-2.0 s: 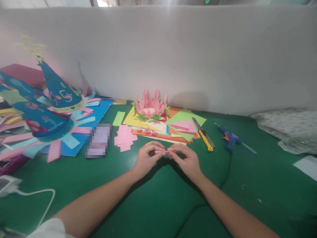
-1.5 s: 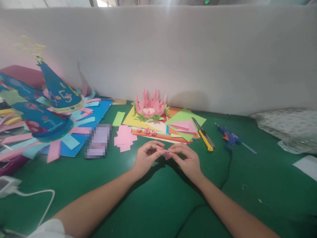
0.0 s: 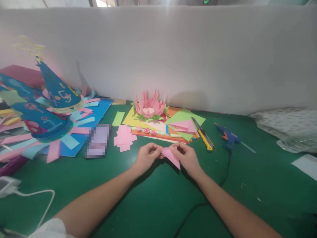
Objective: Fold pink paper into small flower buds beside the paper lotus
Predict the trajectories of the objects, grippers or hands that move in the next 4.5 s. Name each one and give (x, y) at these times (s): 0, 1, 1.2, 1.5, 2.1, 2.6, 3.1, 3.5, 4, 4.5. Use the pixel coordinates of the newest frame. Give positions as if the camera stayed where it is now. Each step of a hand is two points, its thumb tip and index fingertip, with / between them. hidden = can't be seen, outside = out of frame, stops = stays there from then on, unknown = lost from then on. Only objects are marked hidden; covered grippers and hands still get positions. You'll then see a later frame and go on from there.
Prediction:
folded pink paper: (170, 157) (165, 152) (165, 153) (164, 150) (166, 150) (168, 151) (164, 153) (163, 156) (163, 158) (163, 160)
left hand: (164, 147)/(162, 150) (164, 149)/(160, 146) (163, 151)/(162, 148) (161, 148)/(162, 146) (166, 154)/(165, 148) (165, 150)/(165, 148) (165, 150)/(161, 144) (166, 150)/(165, 151) (166, 150)/(164, 153) (165, 150)/(165, 153)
right hand: (171, 148)/(171, 149) (169, 149)/(167, 150) (169, 150)/(166, 150) (168, 151)/(166, 146) (169, 150)/(167, 146) (171, 150)/(171, 147) (172, 153)/(170, 151) (170, 152)/(168, 152) (170, 154)/(167, 153) (168, 155)/(166, 154)

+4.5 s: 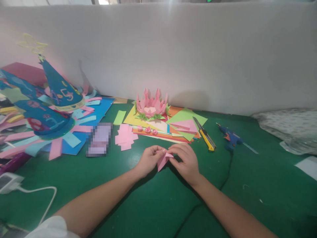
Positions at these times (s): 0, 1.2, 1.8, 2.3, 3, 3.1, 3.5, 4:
folded pink paper: (164, 159) (161, 158) (165, 153) (163, 153) (160, 151) stops
left hand: (167, 149)/(166, 153) (165, 148)/(158, 147) (168, 151)/(164, 147) (168, 152)/(165, 148) (167, 151)/(164, 145) stops
right hand: (170, 154)/(167, 153) (168, 154)/(165, 153) (170, 153)/(169, 152) (169, 152)/(168, 151) (169, 153)/(163, 148) (169, 153)/(162, 147) (168, 153)/(162, 147) (167, 154)/(162, 150)

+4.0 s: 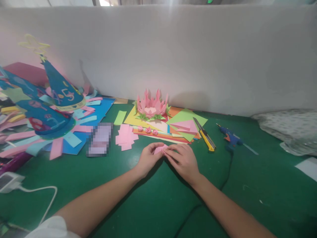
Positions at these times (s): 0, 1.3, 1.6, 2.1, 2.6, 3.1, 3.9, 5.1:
folded pink paper: (160, 150) (162, 150) (164, 152) (164, 154) stops
left hand: (166, 151)/(164, 145) (164, 149)/(164, 145) (164, 152)/(165, 147) (165, 154)/(166, 149) (166, 153)/(165, 149) (166, 154)/(167, 147) (163, 157)/(167, 148) (164, 157)/(167, 148)
right hand: (167, 154)/(163, 150) (168, 155)/(161, 151) (171, 150)/(169, 150) (169, 150)/(170, 154) (169, 151)/(170, 154) (168, 151)/(170, 154) (169, 152)/(167, 149) (168, 152)/(168, 152)

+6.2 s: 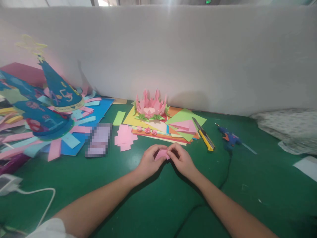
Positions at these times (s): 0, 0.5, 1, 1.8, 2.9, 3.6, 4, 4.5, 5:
folded pink paper: (162, 155) (164, 153) (165, 153) (163, 152) (166, 153) (163, 156) (166, 157) (168, 162) (164, 150)
left hand: (166, 156)/(167, 149) (164, 153)/(165, 150) (165, 153)/(166, 151) (166, 153)/(164, 146) (166, 152)/(164, 150) (165, 152)/(161, 149) (167, 153)/(164, 151) (167, 155)/(164, 158) (163, 147)/(155, 144)
right hand: (168, 151)/(169, 153) (167, 151)/(169, 151) (168, 151)/(170, 155) (167, 150)/(169, 155) (166, 152)/(169, 157) (171, 147)/(170, 153) (168, 151)/(170, 156) (168, 153)/(171, 161) (172, 150)/(171, 148)

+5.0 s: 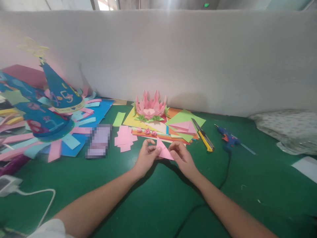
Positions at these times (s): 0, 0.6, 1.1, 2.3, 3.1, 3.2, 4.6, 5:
left hand: (163, 147)/(155, 145) (158, 146)/(159, 144) (161, 147)/(159, 145) (160, 148)/(161, 144) (163, 152)/(163, 144) (164, 152)/(163, 144) (164, 155)/(166, 148) (163, 153)/(162, 145)
right hand: (171, 150)/(170, 148) (168, 153)/(167, 149) (165, 156)/(166, 156) stops

